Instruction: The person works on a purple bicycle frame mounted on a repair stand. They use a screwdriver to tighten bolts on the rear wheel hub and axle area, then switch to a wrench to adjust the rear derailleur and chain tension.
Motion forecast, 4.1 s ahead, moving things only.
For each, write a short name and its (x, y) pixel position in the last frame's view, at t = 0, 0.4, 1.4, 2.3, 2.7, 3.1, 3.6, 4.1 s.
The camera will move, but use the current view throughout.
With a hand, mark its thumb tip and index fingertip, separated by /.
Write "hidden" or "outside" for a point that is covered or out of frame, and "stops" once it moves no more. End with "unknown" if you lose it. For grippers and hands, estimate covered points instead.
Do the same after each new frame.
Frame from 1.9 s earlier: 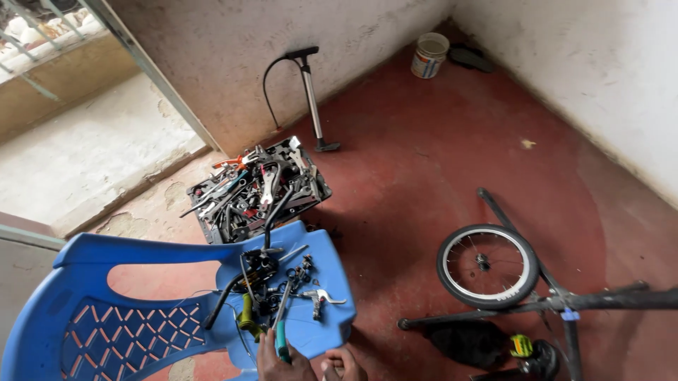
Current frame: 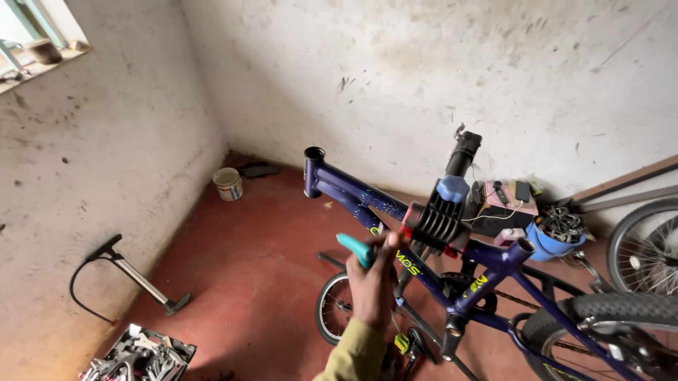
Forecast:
teal T-handle hex key: (357, 250) (371, 191) (365, 208) (328, 213) stops
purple bicycle frame with rear wheel: (482, 284) (470, 292) (465, 282) (460, 280) (457, 281) (457, 281) (452, 279) (452, 278)
blue repair stand clamp knob: (452, 188) (448, 190) (444, 187) (444, 190) stops
red folding bike multi-tool: hidden (315, 242) (306, 246) (283, 249) stops
left hand: (393, 234)/(402, 236) (382, 208)/(380, 201) (363, 224)/(375, 197) (342, 208)/(340, 185) stops

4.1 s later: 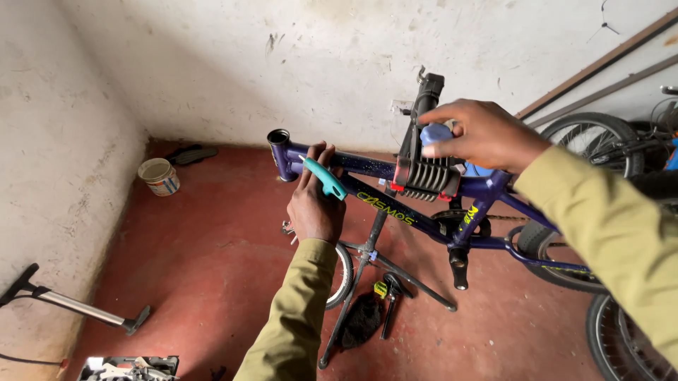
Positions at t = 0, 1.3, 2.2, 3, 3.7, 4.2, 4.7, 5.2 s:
teal T-handle hex key: (325, 179) (325, 180) (326, 181) (323, 175) (387, 248) (541, 277) (577, 311) (604, 293)
purple bicycle frame with rear wheel: (472, 215) (465, 229) (470, 218) (439, 207) (478, 216) stops
red folding bike multi-tool: (289, 230) (293, 226) (293, 227) (299, 232) (438, 285) (587, 340) (628, 358) (648, 351)
left hand: (341, 168)/(334, 147) (346, 170)/(335, 147) (345, 171)/(336, 147) (350, 171)/(336, 145) (395, 230)/(442, 235) (584, 277)/(580, 243) (610, 301)/(623, 298) (658, 307)/(643, 301)
right hand: (436, 145)/(434, 116) (419, 123)/(446, 111) (418, 132)/(435, 133) (436, 170)/(456, 156) (466, 291)/(430, 275) (627, 328)/(580, 330) (649, 325)/(623, 298) (671, 305)/(665, 275)

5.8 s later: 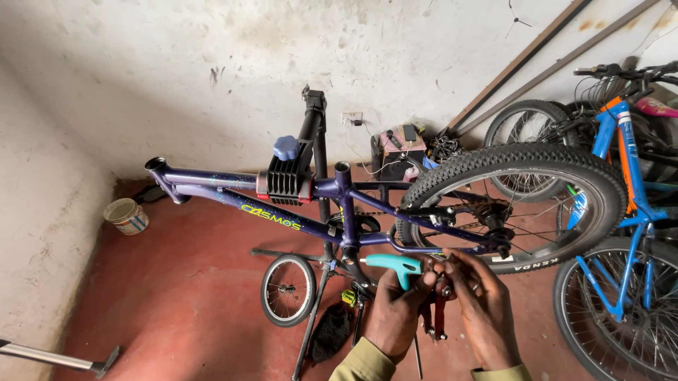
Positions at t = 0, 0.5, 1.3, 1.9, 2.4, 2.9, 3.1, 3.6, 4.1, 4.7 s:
teal T-handle hex key: (398, 267) (405, 271) (398, 256) (399, 241) (379, 227) (385, 227) (387, 225) (389, 223) (382, 221) (379, 222)
red folding bike multi-tool: (440, 302) (442, 305) (422, 278) (425, 284) (444, 305) (420, 308) (415, 308) (428, 308) (436, 242) (430, 302)
left hand: (436, 273)/(433, 280) (432, 279)/(437, 278) (417, 278)/(411, 273) (433, 248)/(423, 265) (405, 222)/(404, 230) (412, 228)/(419, 234) (410, 223)/(420, 225) (417, 225)/(413, 232) (414, 230)/(403, 236) (413, 228)/(412, 235)
right hand: (449, 266)/(445, 249) (448, 272)/(448, 244) (424, 300)/(417, 285) (436, 278)/(427, 260) (447, 249)/(447, 274) (444, 238)/(448, 263) (439, 236)/(443, 261) (434, 234)/(434, 251) (417, 253)/(437, 255) (434, 245)/(415, 242)

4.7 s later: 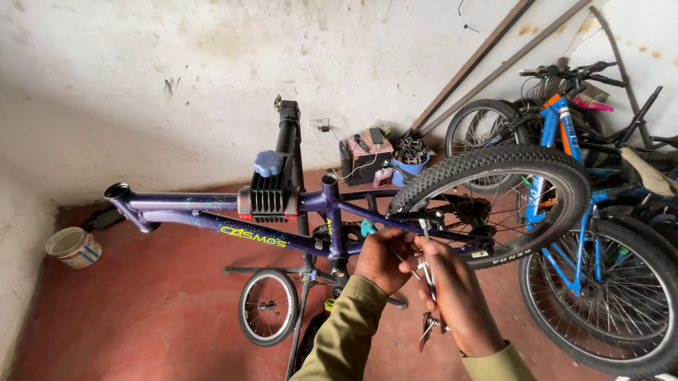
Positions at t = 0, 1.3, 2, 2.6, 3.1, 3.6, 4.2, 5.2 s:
teal T-handle hex key: (368, 228) (381, 269) (359, 232) (368, 228) (376, 224) (372, 221) (366, 220) (366, 223)
red folding bike multi-tool: (429, 302) (413, 266) (399, 272) (403, 243) (408, 241) (396, 238) (389, 234) (391, 239)
left hand: (402, 230)/(402, 237) (408, 257)/(418, 247) (395, 230)/(403, 231) (404, 221)/(411, 224) (401, 222)/(412, 227) (402, 218)/(408, 225) (399, 219)/(405, 223) (398, 223)/(404, 228)
right hand: (430, 245)/(409, 245) (419, 265)/(412, 267) (421, 229)/(423, 234) (424, 225)/(427, 231) (444, 228)/(425, 238) (424, 219)/(411, 229) (431, 223)/(412, 232) (428, 221)/(404, 230)

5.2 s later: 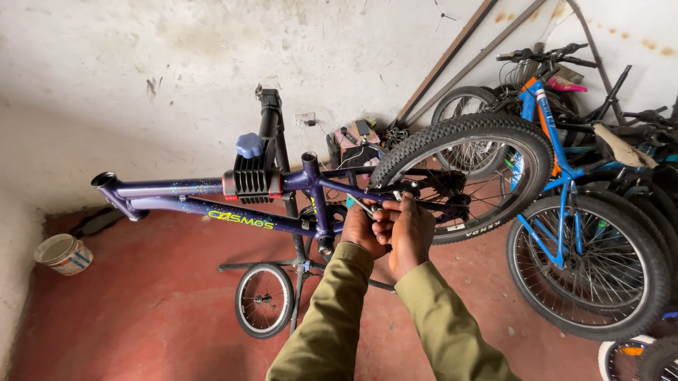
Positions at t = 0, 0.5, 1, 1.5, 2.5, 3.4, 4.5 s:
teal T-handle hex key: (351, 202) (349, 204) (350, 205) (350, 206) (351, 204) (354, 208) (364, 214)
red folding bike multi-tool: (375, 216) (378, 217) (382, 220) (379, 219) (379, 218) (397, 250) (409, 240)
left hand: (380, 201)/(387, 205) (382, 199)/(387, 203) (381, 201)/(388, 204) (381, 202)/(387, 202) (381, 201)/(388, 201) (390, 200)/(396, 206) (398, 207)/(400, 212)
right hand: (407, 195)/(385, 205) (397, 198)/(402, 201) (391, 200)/(399, 197) (393, 196)/(398, 197) (402, 198)/(403, 203) (403, 174)/(413, 182) (416, 176)/(422, 184)

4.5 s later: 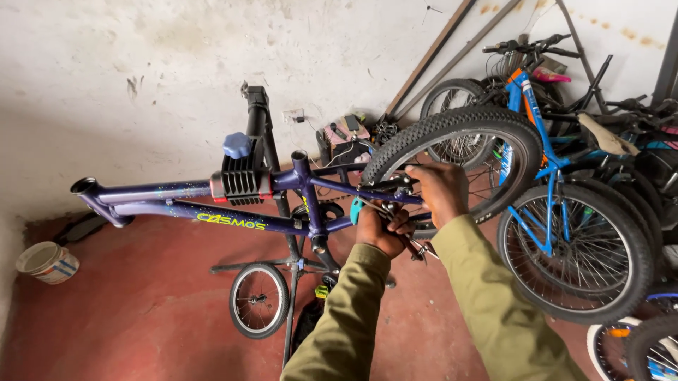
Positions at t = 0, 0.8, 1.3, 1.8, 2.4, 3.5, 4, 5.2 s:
teal T-handle hex key: (356, 211) (335, 239) (298, 249) (271, 262) (274, 260) (286, 261) (289, 264) (296, 259)
red folding bike multi-tool: (403, 235) (380, 284) (350, 298) (331, 300) (331, 298) (338, 306) (344, 307) (346, 304)
black brake pad with metal stud: (407, 183) (391, 185) (342, 233) (316, 244) (318, 238) (334, 241) (337, 244) (344, 240)
left hand: (390, 202)/(392, 207) (375, 219)/(388, 225) (329, 227)/(350, 232) (309, 237)/(321, 245) (313, 237)/(321, 246) (329, 239)/(333, 249) (334, 242)/(341, 246) (338, 240)/(345, 241)
right hand: (407, 170)/(414, 179) (404, 179)/(398, 190) (349, 223)/(355, 229) (357, 245)/(341, 228) (357, 236)/(347, 229) (345, 236)/(343, 228) (345, 235)/(347, 227) (358, 228)/(346, 230)

